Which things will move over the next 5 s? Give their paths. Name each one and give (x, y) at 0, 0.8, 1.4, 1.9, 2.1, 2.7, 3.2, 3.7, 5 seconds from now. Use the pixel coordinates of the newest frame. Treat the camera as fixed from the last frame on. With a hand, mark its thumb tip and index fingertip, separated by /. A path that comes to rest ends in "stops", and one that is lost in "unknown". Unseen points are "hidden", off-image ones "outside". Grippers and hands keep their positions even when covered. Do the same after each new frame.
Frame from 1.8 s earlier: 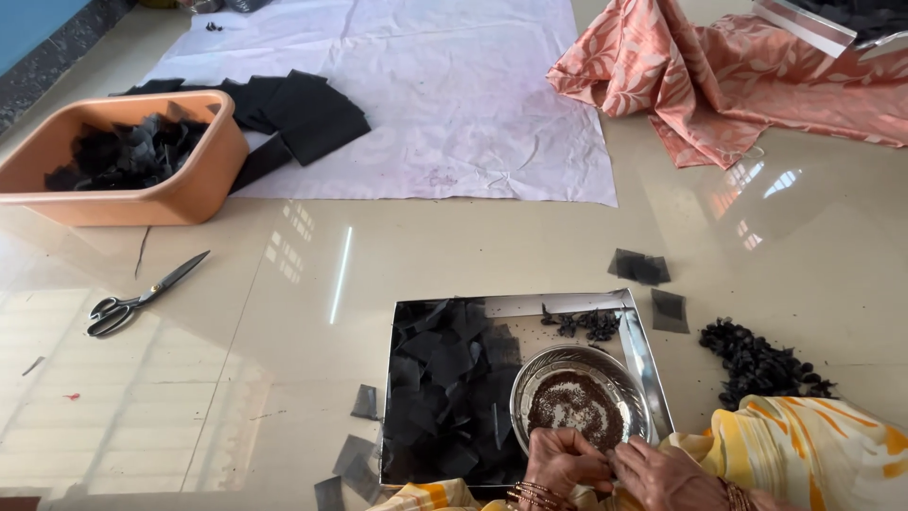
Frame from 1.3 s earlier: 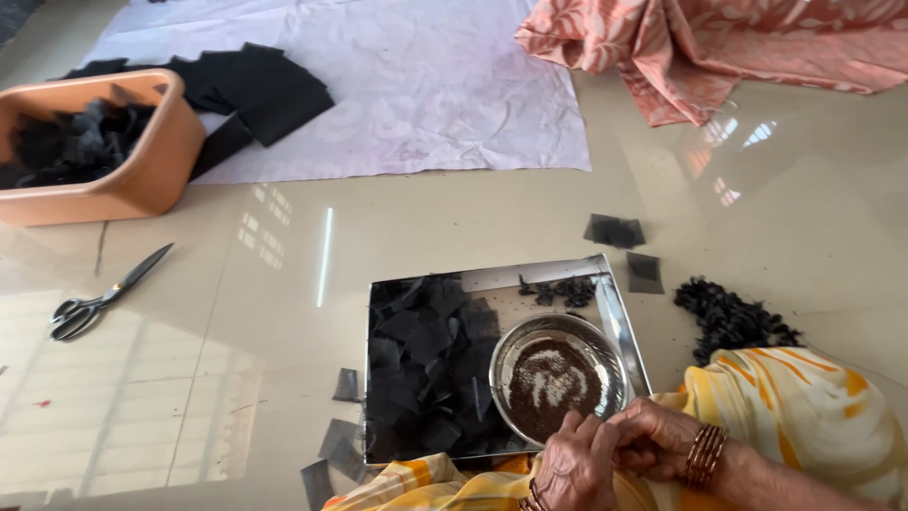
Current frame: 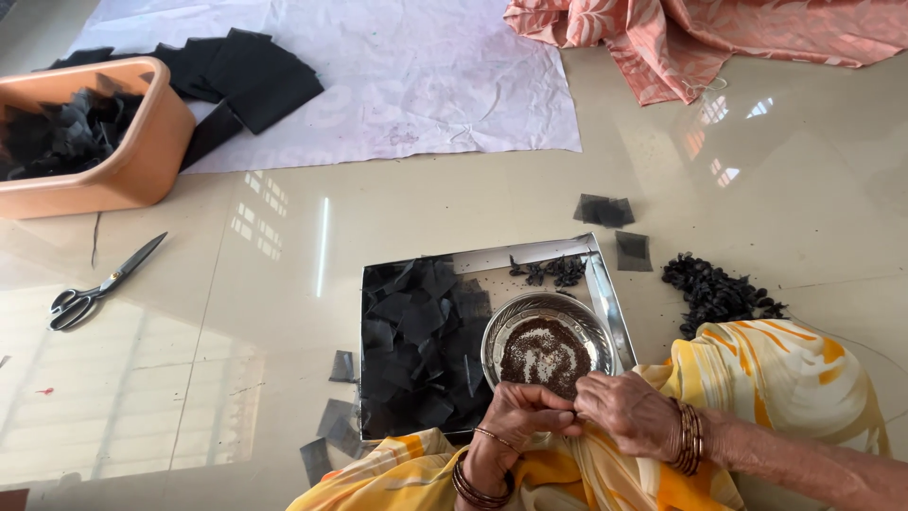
round steel bowl: (546, 353) (546, 353) (546, 353) (546, 353) (546, 353) (546, 353) (546, 353) (546, 353) (573, 363)
small black fabric bundle: (577, 416) (597, 419) (586, 420) (589, 424) (589, 428) (576, 401) (576, 396) (565, 400) hidden
left hand: (567, 418)/(571, 409) (594, 428)/(589, 414) (581, 427)/(584, 418) (582, 430)/(581, 425) (583, 435)/(583, 423) (560, 415)/(566, 409) (574, 413)/(572, 393) (562, 400)/(561, 401) (474, 364)/(473, 357)
right hand: (593, 412)/(593, 411) (605, 426)/(611, 430) (594, 420)/(602, 430) (607, 448)/(604, 430) (601, 435)/(611, 435) (581, 398)/(589, 411) (578, 405)/(590, 416) (572, 388)/(574, 398) (609, 321)/(611, 325)

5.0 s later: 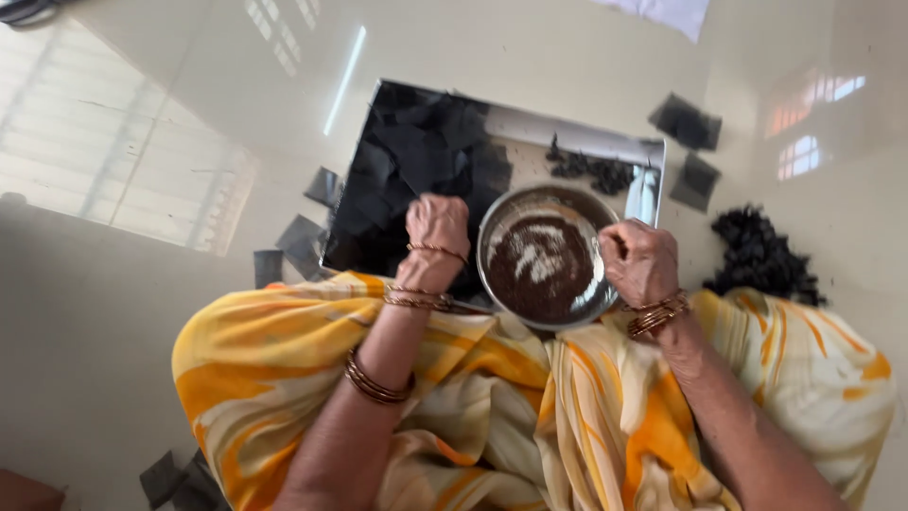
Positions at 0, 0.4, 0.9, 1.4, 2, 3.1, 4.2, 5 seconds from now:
round steel bowl: (550, 257) (533, 232) stops
sheer black fabric square: hidden hidden hidden (507, 234) (511, 223) (516, 236) (533, 217) hidden
left hand: (449, 230)/(450, 223) (453, 187)/(446, 170) (479, 224)/(474, 216) (503, 221)/(497, 217) (507, 220)/(501, 211) (515, 242)/(516, 236) (518, 209)/(533, 208) (438, 187)/(438, 169)
right hand: (605, 229)/(605, 234) (530, 275)/(528, 246) (534, 261)/(535, 259) (573, 211)/(571, 204) (565, 218)/(564, 210) (556, 244)/(544, 230) (571, 225)/(567, 223) (552, 243)/(557, 251)

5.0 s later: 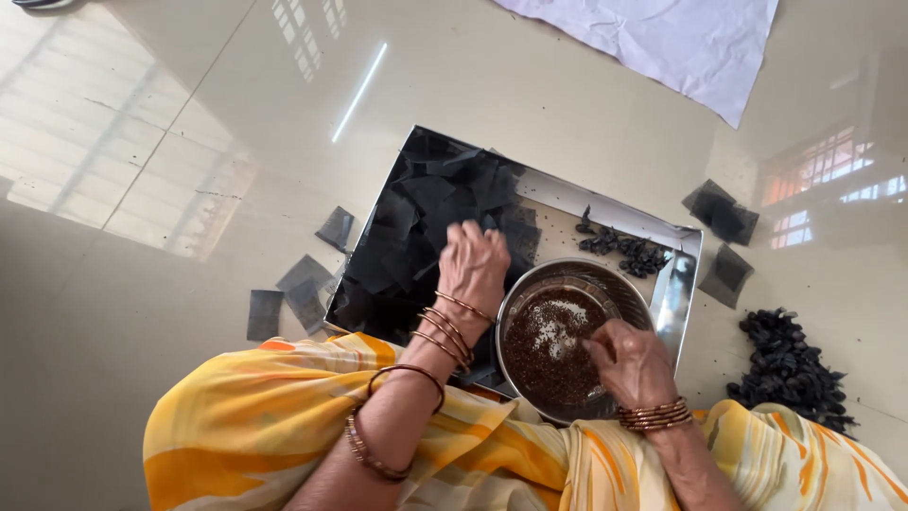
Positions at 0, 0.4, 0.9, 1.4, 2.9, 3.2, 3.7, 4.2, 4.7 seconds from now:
sheer black fabric square: hidden hidden hidden (524, 290) (570, 324) (563, 321) (562, 330) (570, 338) (574, 344)
left hand: (478, 262)/(481, 243) (487, 263)/(486, 245) (529, 230)/(515, 231) (522, 307)/(522, 267) (548, 315)/(542, 311) (539, 310)/(539, 306) (554, 326)/(559, 319) (547, 322)/(550, 314) (563, 329)/(554, 331)
right hand: (591, 337)/(596, 347) (560, 376)/(559, 343) (566, 371)/(568, 364) (555, 379)/(558, 356) (562, 383)/(561, 376) (592, 335)/(594, 346) (584, 340)/(571, 325) (613, 351)/(593, 347) (588, 339)/(584, 339)

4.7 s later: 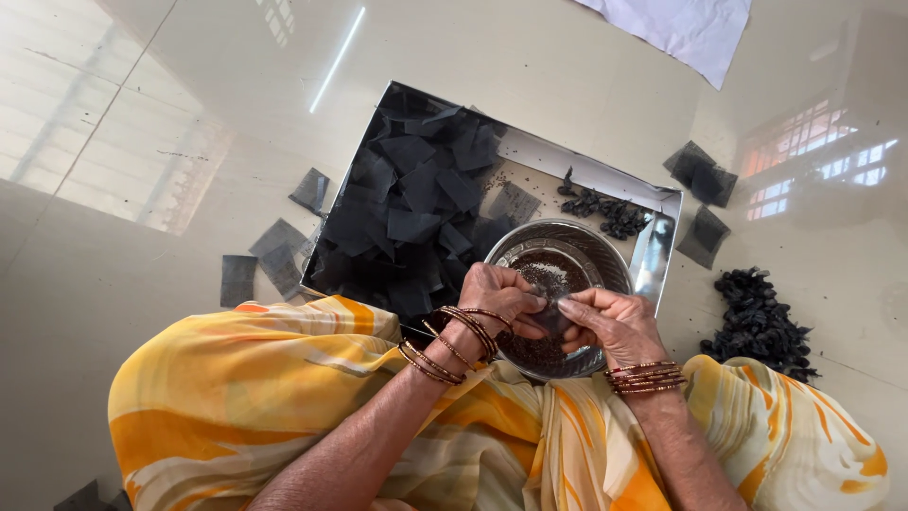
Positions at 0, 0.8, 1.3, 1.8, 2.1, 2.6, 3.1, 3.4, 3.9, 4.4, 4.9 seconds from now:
left hand: (541, 297)/(533, 299) (528, 286)/(535, 283) (535, 295)/(540, 283) (534, 311)/(535, 303) (539, 308)/(542, 298) (541, 307)/(540, 305) (545, 317)/(544, 305) (542, 314)/(543, 302) (551, 313)/(549, 306) (556, 320)/(554, 312) (551, 315)/(552, 308)
right hand: (565, 306)/(561, 306) (584, 302)/(571, 290) (571, 306)/(564, 293) (550, 317)/(542, 302) (559, 314)/(552, 304) (554, 315)/(546, 300) (554, 315)/(545, 307) (558, 319)/(547, 300) (593, 290)/(589, 287) (583, 311)/(577, 308) (572, 339)/(559, 304)

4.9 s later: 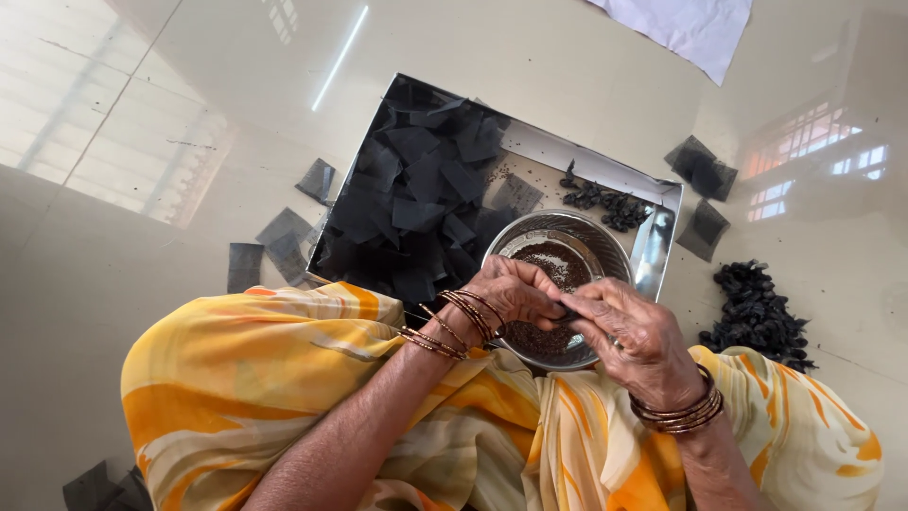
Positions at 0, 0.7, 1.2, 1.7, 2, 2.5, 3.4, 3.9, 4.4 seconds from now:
sheer black fabric square: (565, 305) (578, 307) (580, 309) (591, 321) (585, 327) (583, 343) (579, 371) (583, 368) (587, 366)
left hand: (553, 304)/(554, 298) (564, 308)/(565, 303) (568, 309)/(564, 305) (574, 324)/(570, 316) (572, 328)/(569, 322) (569, 377)/(575, 372) (563, 373)/(570, 371) (565, 351)/(572, 337) (570, 368)/(581, 364)
right hand: (574, 328)/(562, 293) (586, 309)/(583, 303) (584, 330)/(579, 311) (600, 325)/(595, 316) (581, 345)/(576, 310) (612, 360)/(593, 373) (604, 389)/(588, 364) (593, 354)/(594, 340) (607, 373)/(594, 364)

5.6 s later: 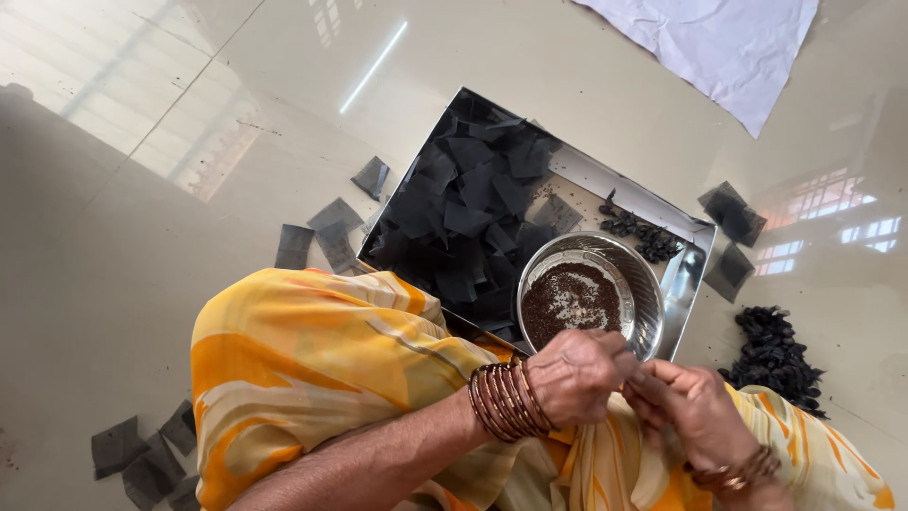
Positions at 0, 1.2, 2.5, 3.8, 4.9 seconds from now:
sheer black fabric square: (558, 216) (558, 216) (558, 216) (558, 216) (594, 319)
left hand: (603, 383)/(622, 372) (604, 408)/(635, 389) (597, 383)/(601, 378) (548, 235)/(543, 234) (572, 308)/(578, 305)
right hand: (639, 382)/(639, 388) (652, 395)/(641, 402) (614, 377)/(618, 372) (564, 363)/(567, 323) (632, 318)/(626, 315)

